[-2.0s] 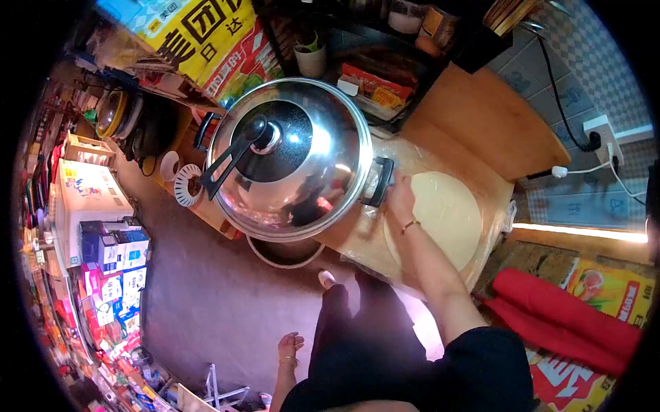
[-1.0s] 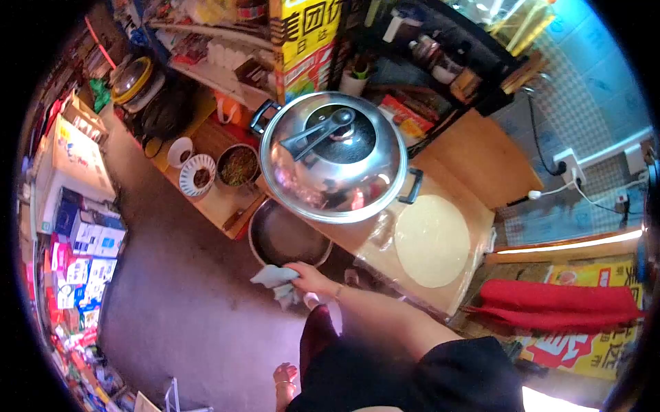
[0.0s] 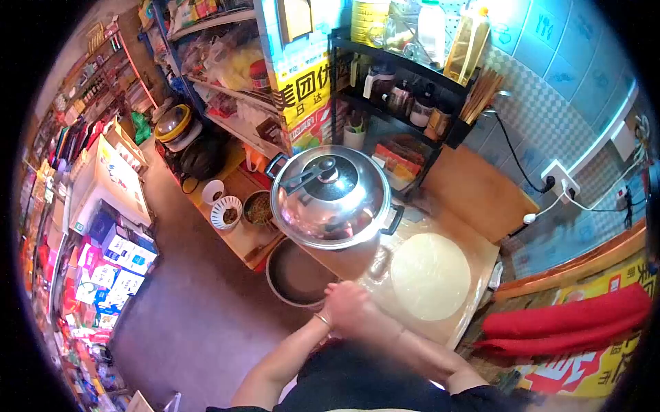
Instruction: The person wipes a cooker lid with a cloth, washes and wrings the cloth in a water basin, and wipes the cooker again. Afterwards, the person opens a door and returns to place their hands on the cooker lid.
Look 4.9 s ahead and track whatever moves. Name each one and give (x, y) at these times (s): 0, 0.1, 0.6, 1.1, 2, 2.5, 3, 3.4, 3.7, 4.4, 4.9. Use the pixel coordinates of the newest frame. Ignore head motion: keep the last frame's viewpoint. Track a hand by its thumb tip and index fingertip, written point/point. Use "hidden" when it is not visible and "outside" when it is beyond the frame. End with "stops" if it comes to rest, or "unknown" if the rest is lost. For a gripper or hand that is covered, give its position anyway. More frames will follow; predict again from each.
left hand: (365, 306)/(364, 294) (348, 291)/(343, 289) (347, 282)/(366, 280) (368, 296)/(364, 284) (356, 289)/(387, 284) unknown
right hand: (336, 295)/(322, 297) (331, 304)/(320, 299) (344, 289)/(341, 273) (343, 298)/(342, 295) (389, 276)/(387, 269) unknown

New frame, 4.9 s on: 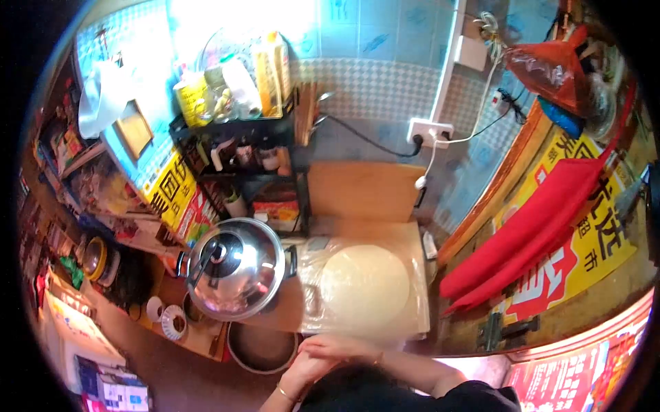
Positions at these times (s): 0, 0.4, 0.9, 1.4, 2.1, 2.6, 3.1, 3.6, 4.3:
left hand: (343, 359)/(341, 350) (348, 359)/(344, 352) (342, 369)/(338, 364) (297, 398)/(296, 399) outside (205, 354)/(207, 354) (174, 261)/(177, 265) (178, 263)/(185, 270) (207, 268)/(199, 253)
right hand: (306, 352)/(301, 353) (300, 349)/(296, 356) (296, 357)/(296, 366) (304, 258)/(303, 261) (289, 241)/(288, 256) (290, 243)/(289, 253) (292, 242)/(292, 253) (291, 240)/(290, 249) (295, 243)/(297, 252)

